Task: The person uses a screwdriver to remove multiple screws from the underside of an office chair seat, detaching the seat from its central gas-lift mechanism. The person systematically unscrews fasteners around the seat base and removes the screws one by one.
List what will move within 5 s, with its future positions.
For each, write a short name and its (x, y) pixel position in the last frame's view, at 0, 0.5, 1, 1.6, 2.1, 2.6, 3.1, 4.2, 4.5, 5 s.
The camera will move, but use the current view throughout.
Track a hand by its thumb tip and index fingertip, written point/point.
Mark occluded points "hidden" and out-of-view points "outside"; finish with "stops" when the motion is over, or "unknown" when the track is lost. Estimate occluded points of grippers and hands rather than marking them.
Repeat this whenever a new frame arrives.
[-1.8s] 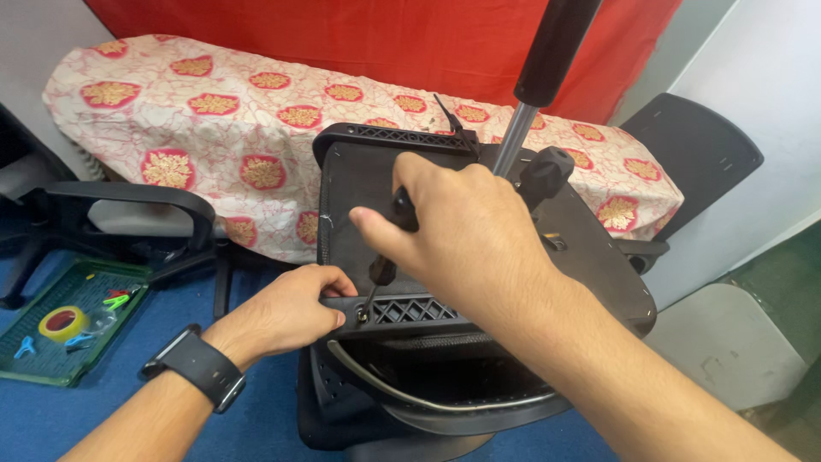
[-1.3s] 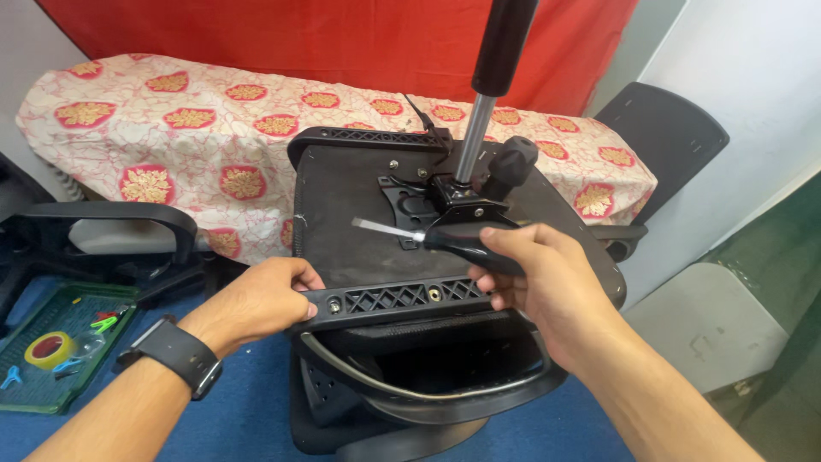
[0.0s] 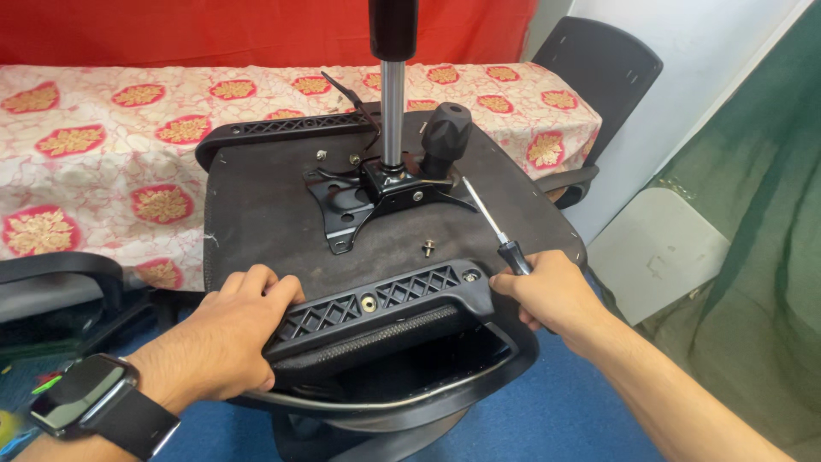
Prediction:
black-handled screwdriver: (509, 250) (502, 245) (521, 232) (535, 188) (528, 185) (508, 169) (507, 172) (516, 169) (505, 172) (499, 173)
black office chair seat with armrests: (385, 237) (364, 225) (384, 217) (383, 231) stops
gas-lift column with black mounting plate: (393, 139) (387, 137) (410, 131) (405, 131) (405, 131) (414, 131) (411, 129) (443, 115) stops
silver screw with washer: (428, 248) (428, 248) (462, 211) (503, 194) (533, 181) hidden hidden (534, 158) (534, 164) (535, 168)
left hand: (265, 384)/(299, 299) (304, 361)/(308, 287) (444, 251)/(437, 229) (511, 208)/(506, 202) (476, 214)/(459, 212) (380, 221)/(320, 202) (369, 220)/(321, 208) (466, 202)/(455, 208) (488, 206)/(472, 207) (491, 206)/(473, 205)
right hand: (495, 280)/(518, 298) (493, 273)/(510, 291) (509, 250)/(517, 269) (518, 200)/(514, 217) (509, 206)/(505, 212) (491, 188)/(493, 196) (491, 189)/(487, 198) (499, 185)/(496, 196) (492, 195)/(495, 203) (488, 197)/(496, 204)

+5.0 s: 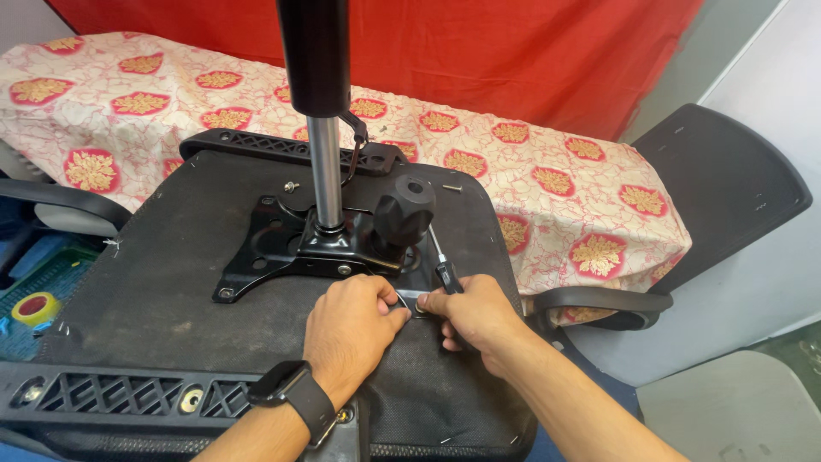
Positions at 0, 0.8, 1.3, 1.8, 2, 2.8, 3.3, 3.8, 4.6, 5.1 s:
black-handled screwdriver: (446, 275) (493, 245) (449, 262) (454, 259) (452, 262) (445, 258) stops
left hand: (407, 316)/(392, 305) (428, 311)/(413, 296) (427, 313)/(416, 307) (424, 310)/(414, 311) (425, 311)/(415, 310) (423, 312)/(417, 310) (424, 314)/(415, 311) (416, 313)/(418, 304) stops
right hand: (419, 300)/(431, 311) (505, 238)/(531, 209) (459, 240)/(472, 198) (461, 236)/(474, 191) (456, 241)/(471, 195) (427, 228)/(459, 200) (440, 218)/(473, 203) (448, 211)/(482, 214) (444, 211)/(451, 180) (430, 209)/(445, 185)

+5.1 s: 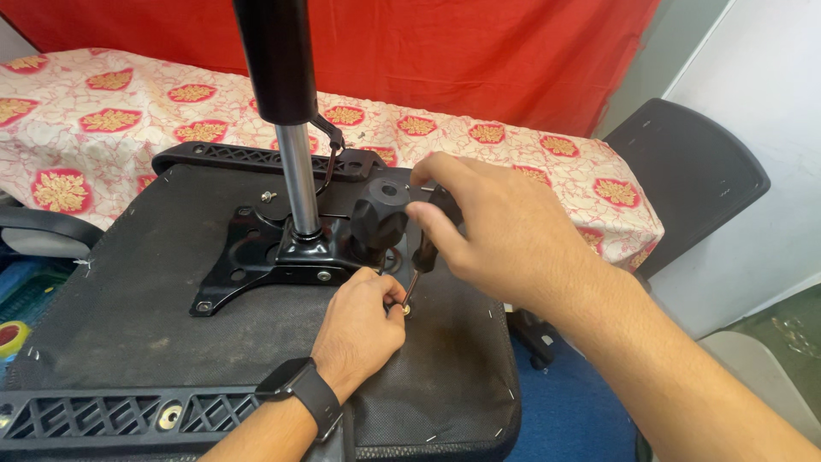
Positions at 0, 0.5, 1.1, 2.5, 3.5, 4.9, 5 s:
right hand: (407, 208)/(422, 184) (393, 204)/(413, 183) (416, 206)/(446, 211) (400, 197)/(423, 193) (400, 194)/(423, 194) (398, 188)/(444, 207) (410, 183)/(441, 205)

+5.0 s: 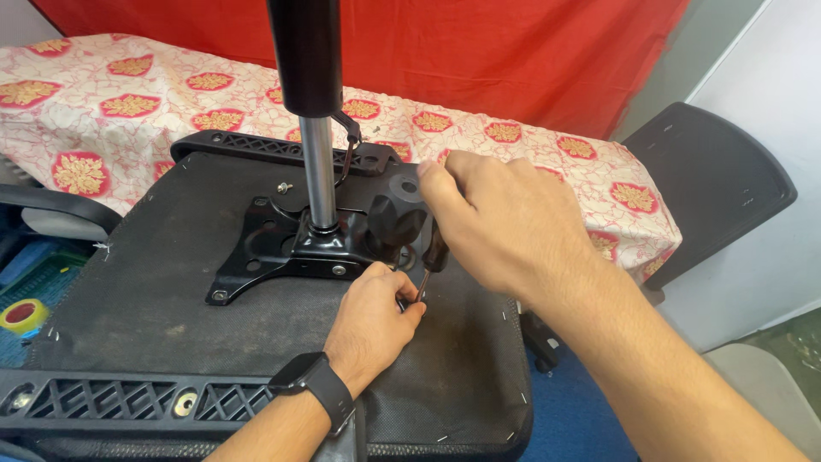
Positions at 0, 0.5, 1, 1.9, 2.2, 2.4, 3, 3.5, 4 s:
right hand: (434, 184)/(463, 206) (413, 194)/(457, 215) (404, 193)/(446, 205) (429, 188)/(439, 186) (439, 185)/(459, 198) (425, 201)/(436, 186) (448, 195)/(454, 184) (435, 184)/(458, 188) (437, 193)/(463, 201)

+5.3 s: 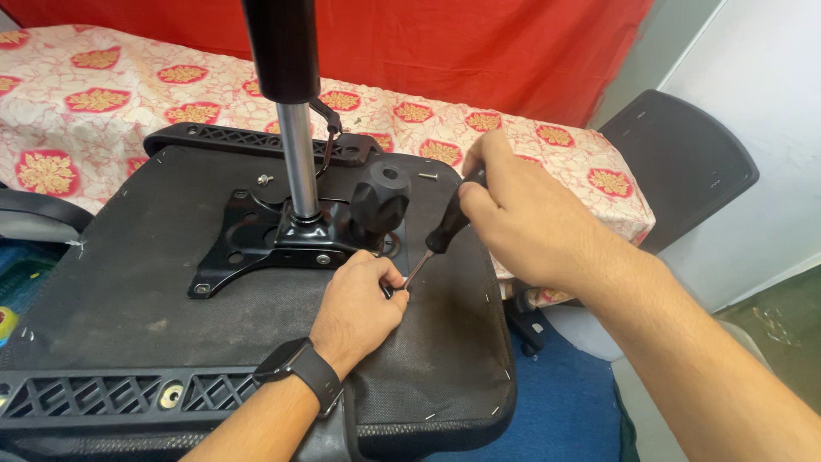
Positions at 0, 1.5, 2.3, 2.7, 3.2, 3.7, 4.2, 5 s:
black-handled screwdriver: (440, 237) (423, 240) (418, 242) (412, 254) (360, 292) (302, 306) (294, 309) (298, 358)
silver screw with washer: (264, 180) (264, 180) (264, 180) (264, 180) (264, 180) (257, 184) (240, 217) (203, 286)
left hand: (406, 294)/(396, 289) (393, 296)/(399, 287) (393, 294)/(395, 287) (387, 294)/(392, 284) (247, 209)/(252, 207) (252, 186)/(260, 172) (231, 177)/(229, 184) (192, 280)/(198, 288)
right hand: (464, 183)/(476, 174) (421, 182)/(443, 178) (408, 192)/(438, 193) (412, 204)/(446, 218) (426, 305)/(409, 309) (345, 344)/(344, 346) (343, 337)/(345, 339) (358, 357)/(356, 362)

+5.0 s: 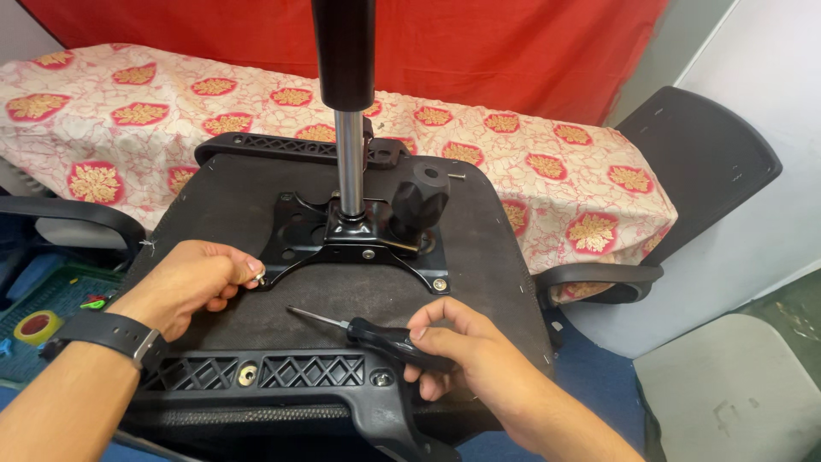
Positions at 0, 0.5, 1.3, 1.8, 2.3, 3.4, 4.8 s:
black-handled screwdriver: (364, 332) (358, 325) (230, 246) (167, 230) (185, 221) (178, 211) (187, 216)
right hand: (419, 331)/(415, 337) (410, 321)/(405, 319) (254, 235)/(266, 208) (160, 205)/(182, 161) (156, 187)/(205, 162) (165, 161)/(185, 131) (168, 153)/(220, 156)

